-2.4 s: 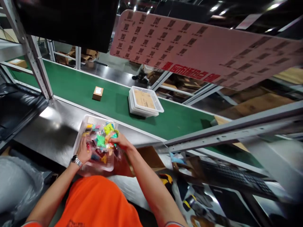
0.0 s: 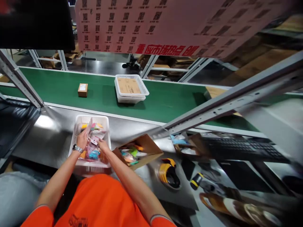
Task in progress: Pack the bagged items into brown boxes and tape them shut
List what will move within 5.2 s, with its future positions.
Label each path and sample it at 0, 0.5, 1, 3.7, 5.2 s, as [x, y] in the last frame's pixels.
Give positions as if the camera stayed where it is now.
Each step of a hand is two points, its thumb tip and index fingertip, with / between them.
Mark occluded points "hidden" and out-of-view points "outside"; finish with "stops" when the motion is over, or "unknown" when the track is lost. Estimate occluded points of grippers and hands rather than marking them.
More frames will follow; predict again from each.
pink and white printed card: [96, 137] [111, 137] [156, 144] hidden hidden
bunch of bagged blue, orange and pink items: [92, 153] [92, 153] [92, 153] [91, 147] [133, 161]
left hand: [87, 131]/[89, 129] [111, 153]/[113, 141] [137, 182]/[139, 168] unknown
right hand: [93, 137]/[93, 137] [110, 141]/[115, 139] [171, 153]/[164, 148] [93, 156]/[94, 140] [141, 168]/[132, 155]

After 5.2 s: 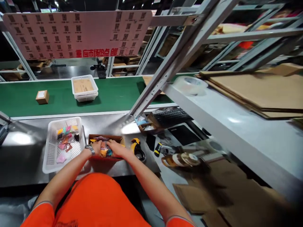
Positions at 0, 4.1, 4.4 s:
bunch of bagged pink and multicolour items: [67, 136] [110, 149] [106, 153]
left hand: [100, 158]/[101, 143] [103, 156]/[107, 148] [99, 158]/[104, 149]

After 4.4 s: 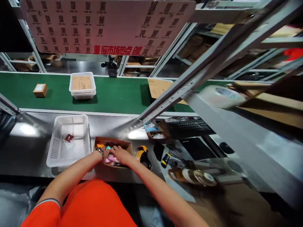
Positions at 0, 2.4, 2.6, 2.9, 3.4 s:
brown cardboard box: [113, 153] hidden [105, 154] [106, 152] [104, 152]
bunch of bagged pink and multicolour items: [110, 156] [101, 155] stops
bagged dark red item: [69, 138] [67, 136] [74, 138] [100, 145] [102, 149]
left hand: [103, 160]/[108, 152] [69, 140]/[69, 135] unknown

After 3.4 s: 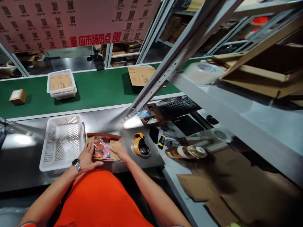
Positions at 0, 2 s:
right hand: [109, 147]/[113, 141] [108, 163]/[103, 146]

